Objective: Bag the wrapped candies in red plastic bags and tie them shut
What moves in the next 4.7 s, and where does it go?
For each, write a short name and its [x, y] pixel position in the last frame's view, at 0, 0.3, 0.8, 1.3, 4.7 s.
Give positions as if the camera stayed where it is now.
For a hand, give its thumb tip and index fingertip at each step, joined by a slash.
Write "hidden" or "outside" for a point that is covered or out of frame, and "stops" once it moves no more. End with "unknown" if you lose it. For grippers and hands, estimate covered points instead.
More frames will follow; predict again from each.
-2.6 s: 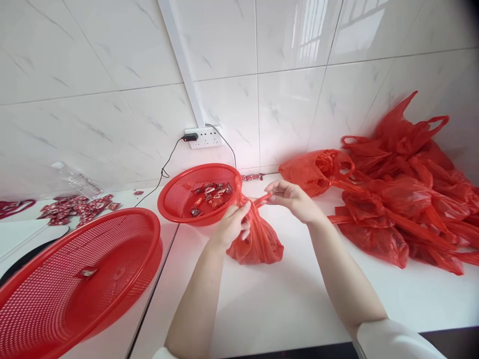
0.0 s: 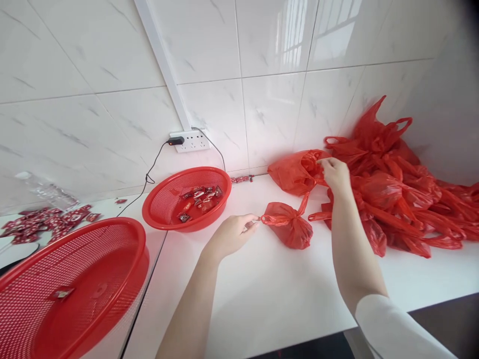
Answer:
red plastic bag: [290, 226] [291, 225] [314, 219] stops
red plastic bag: hidden [313, 163] [340, 95] [247, 228] [244, 248]
left hand: [258, 224]/[262, 229] [282, 252]/[281, 227] [301, 214]/[297, 204] [232, 212]/[233, 209] [232, 261]/[236, 238]
right hand: [319, 164]/[313, 165] [308, 160]/[307, 164] [341, 137]/[354, 117] [261, 211]/[259, 210] [271, 257]/[247, 224]

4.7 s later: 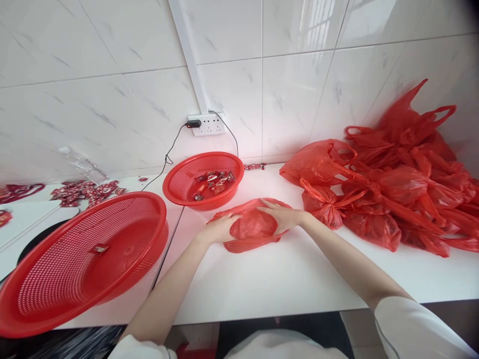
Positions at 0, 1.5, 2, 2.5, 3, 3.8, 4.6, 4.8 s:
red perforated plastic basket: [204, 181] [232, 152] [228, 151] [219, 146] [250, 155] [238, 144] [231, 145] [214, 135]
bunch of wrapped candies: [214, 183] [245, 185] [243, 189] [236, 181] [248, 195] [255, 218] stops
left hand: [240, 238]/[244, 218] [232, 210]/[231, 199] [233, 210]/[232, 201] [229, 209]/[228, 199] [241, 214]/[243, 205] [234, 211]/[236, 204] [229, 209]/[229, 201] [224, 207]/[224, 196]
right hand: [276, 238]/[255, 206] [263, 194]/[261, 177] [266, 201]/[257, 199] [262, 193]/[256, 193] [256, 198]/[255, 187] [258, 191]/[257, 194] [256, 208]/[252, 211] [264, 183]/[261, 186]

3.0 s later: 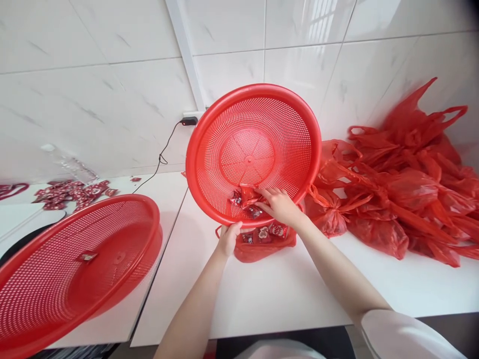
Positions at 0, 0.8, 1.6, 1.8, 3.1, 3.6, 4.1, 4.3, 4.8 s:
red perforated plastic basket: [252, 157] [238, 145] [231, 146] [212, 135] [52, 305] [54, 301] [55, 294] stops
red perforated plastic basket: [81, 265] [81, 265] [81, 265] [81, 265] hidden hidden [212, 182] stops
bunch of wrapped candies: [250, 201] [259, 234] stops
left hand: [241, 220]/[243, 210] [234, 217]/[236, 209] [228, 214]/[229, 206] [223, 214]/[223, 201] unknown
right hand: [257, 203]/[256, 190] [260, 196]/[259, 199] [258, 215]/[254, 217] [267, 187]/[263, 190] [155, 283]/[162, 291] [130, 285]/[138, 286] [244, 218]/[241, 213] [286, 210]/[286, 196] [283, 204]/[283, 198]

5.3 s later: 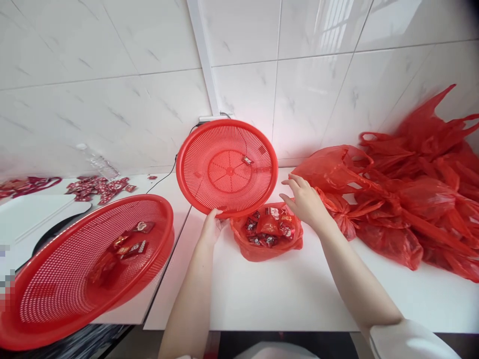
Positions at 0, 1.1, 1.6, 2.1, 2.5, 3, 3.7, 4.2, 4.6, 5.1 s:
red plastic bag: [267, 232] [267, 232] [267, 232] [267, 232] [267, 232] [267, 232] [273, 233] [287, 220] [276, 225] [268, 216]
red perforated plastic basket: [91, 267] [91, 267] [84, 275] [90, 168] [204, 179] [211, 189] [211, 181] stops
red perforated plastic basket: [227, 169] [160, 138] [242, 185] [183, 230] [96, 248] [98, 238] stops
left hand: [223, 211]/[224, 206] [189, 205]/[189, 204] [205, 228]/[205, 230] [183, 226]/[184, 221] [140, 262]/[135, 259] [169, 250]/[158, 249] [238, 215]/[238, 216] [233, 184]/[225, 154] [272, 199]/[273, 208] [255, 179]/[269, 185]
right hand: [282, 194]/[282, 184] [179, 279]/[175, 277] [136, 272]/[137, 279] [193, 205]/[183, 218] [233, 205]/[222, 208] [226, 210]/[218, 210] [302, 203]/[303, 204] [309, 163]/[311, 146] [270, 198]/[256, 198] [300, 178]/[298, 177]

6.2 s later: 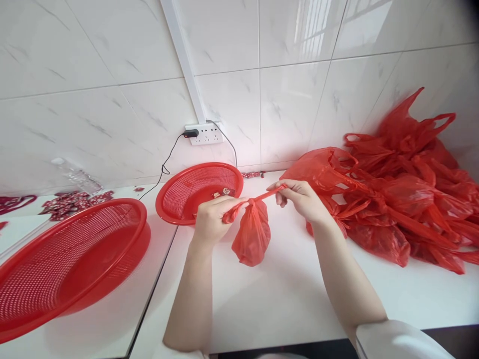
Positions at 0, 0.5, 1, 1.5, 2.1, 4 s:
red plastic bag: [252, 233] [268, 213] [268, 227] [287, 210] [450, 188] hidden
left hand: [246, 206]/[248, 204] [229, 205]/[224, 222] [240, 216]/[230, 229] [241, 212]/[238, 213] [239, 212]/[239, 212] [265, 205]/[269, 207]
right hand: [276, 188]/[272, 196] [317, 179]/[308, 178] [279, 209]/[274, 196] [299, 202]/[283, 195] [414, 169]/[412, 166] [308, 175]/[300, 175]

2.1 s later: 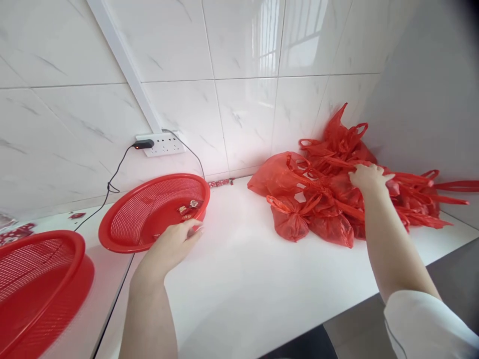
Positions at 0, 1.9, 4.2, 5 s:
red plastic bag: hidden [240, 211] [226, 248] [221, 259]
left hand: [202, 229]/[204, 228] [224, 220]/[231, 220] [195, 267]/[205, 261] [204, 251]/[206, 251]
right hand: [348, 169]/[347, 167] [260, 186]/[254, 186] [235, 242]/[230, 246] [245, 250]/[236, 239]

